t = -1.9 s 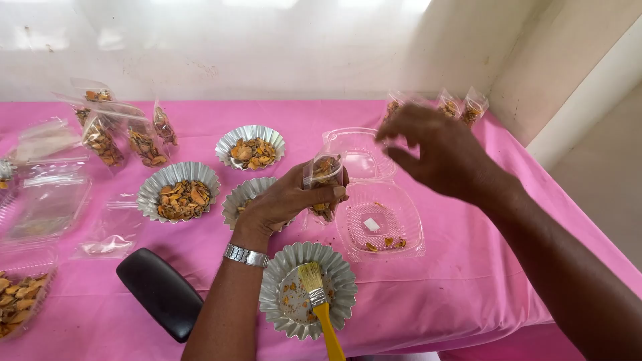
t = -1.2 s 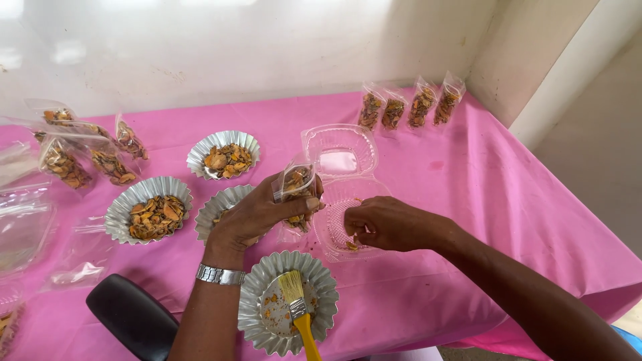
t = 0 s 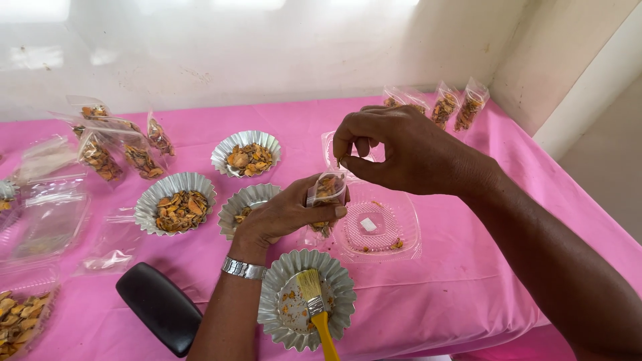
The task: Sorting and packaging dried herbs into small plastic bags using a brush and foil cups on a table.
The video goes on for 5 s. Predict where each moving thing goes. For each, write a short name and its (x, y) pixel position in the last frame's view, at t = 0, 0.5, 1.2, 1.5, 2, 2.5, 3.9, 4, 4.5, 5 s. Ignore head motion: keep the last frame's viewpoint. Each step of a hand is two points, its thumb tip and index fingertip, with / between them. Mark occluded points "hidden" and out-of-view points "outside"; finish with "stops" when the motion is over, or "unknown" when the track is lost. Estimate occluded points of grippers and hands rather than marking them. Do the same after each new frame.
small plastic bag of dried herbs: (326, 204) (322, 204) (321, 200) (322, 200) (323, 201) (321, 202) (423, 114) (448, 110) (441, 129) (442, 131)
left hand: (345, 215)/(345, 200) (344, 215)/(344, 201) (343, 213)/(343, 195) (342, 213)/(344, 193) (344, 214)/(345, 195) (343, 209)/(343, 202) (312, 155)/(325, 144) (313, 156)/(326, 154) stops
right hand: (346, 162)/(345, 158) (336, 167)/(333, 165) (401, 240)/(409, 234) (401, 245)/(411, 239) (378, 164)/(374, 169) (335, 155)/(332, 158) (452, 84)/(452, 78) (471, 84)/(473, 87) (457, 113)/(458, 113) (460, 116)/(461, 114)

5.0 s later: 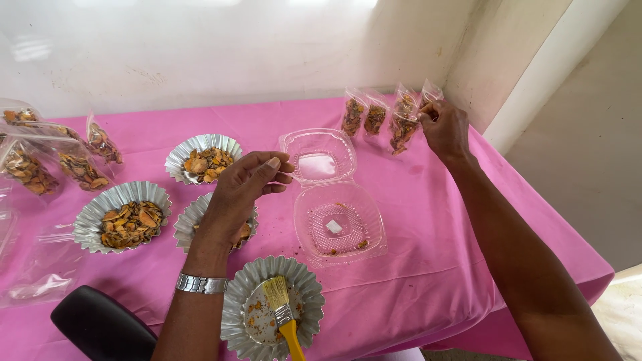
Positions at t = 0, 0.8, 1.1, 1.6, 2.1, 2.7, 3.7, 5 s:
yellow-handled brush: (286, 321) (286, 321) (286, 321) (286, 321) (286, 321) (286, 321) (320, 305) (368, 194)
fluted foil cup, nearly empty: (272, 308) (272, 308) (272, 308) (272, 308) (272, 308) (282, 305) (287, 307) (236, 201)
left hand: (274, 162)/(286, 158) (273, 162)/(286, 158) (275, 159)/(286, 156) (201, 172)/(212, 209) (237, 302)/(231, 282) (232, 310)/(234, 289) (242, 308)/(251, 301) (200, 223)/(211, 190)
right hand: (419, 116)/(420, 114) (424, 110)/(434, 109) (433, 108)/(440, 114) (353, 192)/(355, 176) (363, 196)/(357, 179) (337, 242)/(328, 220) (340, 325)/(320, 312) (386, 201)/(378, 191)

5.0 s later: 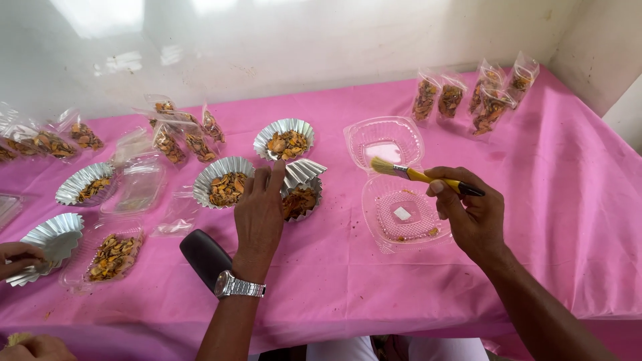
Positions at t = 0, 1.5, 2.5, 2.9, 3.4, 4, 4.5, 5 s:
yellow-handled brush: (421, 176) (321, 262) (341, 263) (340, 201) (313, 191) (314, 190) (309, 182) (345, 142)
fluted foil cup, nearly empty: (299, 175) (266, 172) (294, 185) stops
fluted foil cup of dried herbs: (297, 201) (310, 248) (319, 261) stops
left hand: (273, 193)/(281, 166) (242, 185)/(242, 170) (262, 195)/(252, 206) (286, 256)/(286, 241) (276, 263)/(274, 251) (250, 278)/(244, 259) (322, 271)/(330, 262) (316, 268)/(322, 267)
right hand: (437, 184)/(430, 174) (332, 280)/(317, 278) (351, 290)/(340, 283) (340, 226)/(332, 201) (309, 208)/(303, 195) (323, 211)/(302, 190) (311, 190)/(306, 173) (370, 139)/(358, 135)

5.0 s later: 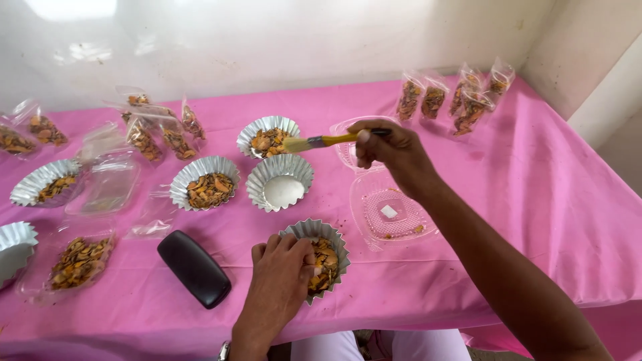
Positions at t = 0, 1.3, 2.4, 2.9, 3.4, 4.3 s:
yellow-handled brush: (336, 139) (332, 261) (337, 259) stops
clear plastic clamshell container: (381, 176) (381, 176) (360, 147) (247, 182) (240, 194) (374, 166)
left hand: (306, 268)/(312, 266) (296, 258)/(296, 249) (305, 116)/(295, 105) (192, 184)/(159, 186) (179, 204)/(142, 221) (321, 150)/(314, 162)
right hand: (362, 136)/(350, 132) (354, 290)/(337, 270) (416, 184)/(418, 174) (363, 205)/(362, 204) (367, 208)/(373, 218) (427, 175)/(449, 155)

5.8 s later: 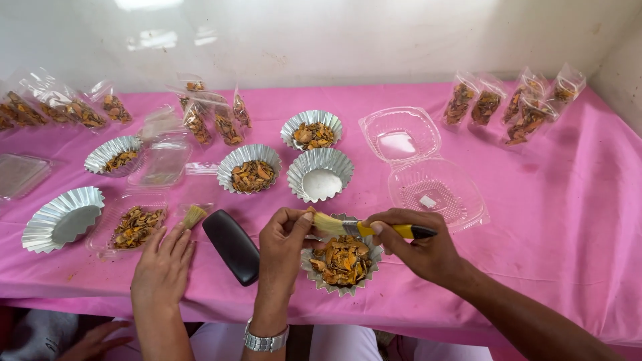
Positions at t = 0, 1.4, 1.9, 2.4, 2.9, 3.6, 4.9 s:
yellow-handled brush: (369, 230) (384, 222) (386, 219) (376, 231) (384, 229) (506, 146) (379, 233)
small orange dried herb slice: (310, 213) (320, 228) (320, 228) (327, 235) (325, 229) (434, 201) (434, 201)
left hand: (308, 215)/(313, 219) (315, 223)/(319, 215) (311, 226)/(317, 209) (315, 231)/(325, 219) (316, 223)/(325, 211) (402, 183)/(409, 176) (307, 217)/(311, 225)
right hand: (376, 225)/(367, 222) (390, 216)/(381, 218) (395, 213)/(384, 212) (381, 238)/(374, 228) (390, 231)/(382, 226) (527, 134)/(507, 144) (381, 230)/(374, 229)

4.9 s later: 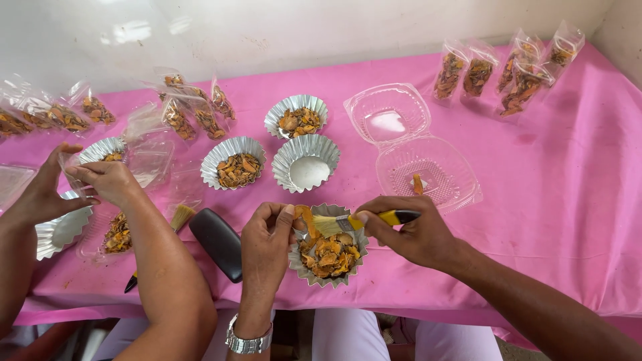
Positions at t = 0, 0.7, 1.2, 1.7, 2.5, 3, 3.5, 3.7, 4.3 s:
yellow-handled brush: (361, 221) (356, 219) (374, 209) (369, 203) (433, 147) (396, 184) (361, 228) (368, 220) (359, 230)
long curved dried herb slice: (309, 221) (302, 215) (313, 214) (326, 231) (417, 192) stops
broad orange dried herb slice: hidden hidden hidden hidden hidden (326, 242) (311, 235) (315, 231) (317, 236)
left hand: (289, 208)/(294, 216) (294, 209)/(300, 217) (315, 234)/(307, 226) (315, 247)/(324, 235) (330, 253)/(341, 238) (321, 233)/(317, 233) (306, 229)/(303, 228) (307, 231)/(302, 230) (311, 234)/(310, 231)
right hand: (363, 217)/(355, 217) (362, 215)/(353, 218) (374, 208)/(370, 210) (375, 203)/(367, 196) (442, 142)/(433, 141) (404, 176)/(395, 179) (363, 228)/(356, 223) (373, 215)/(365, 221) (359, 231)/(355, 231)

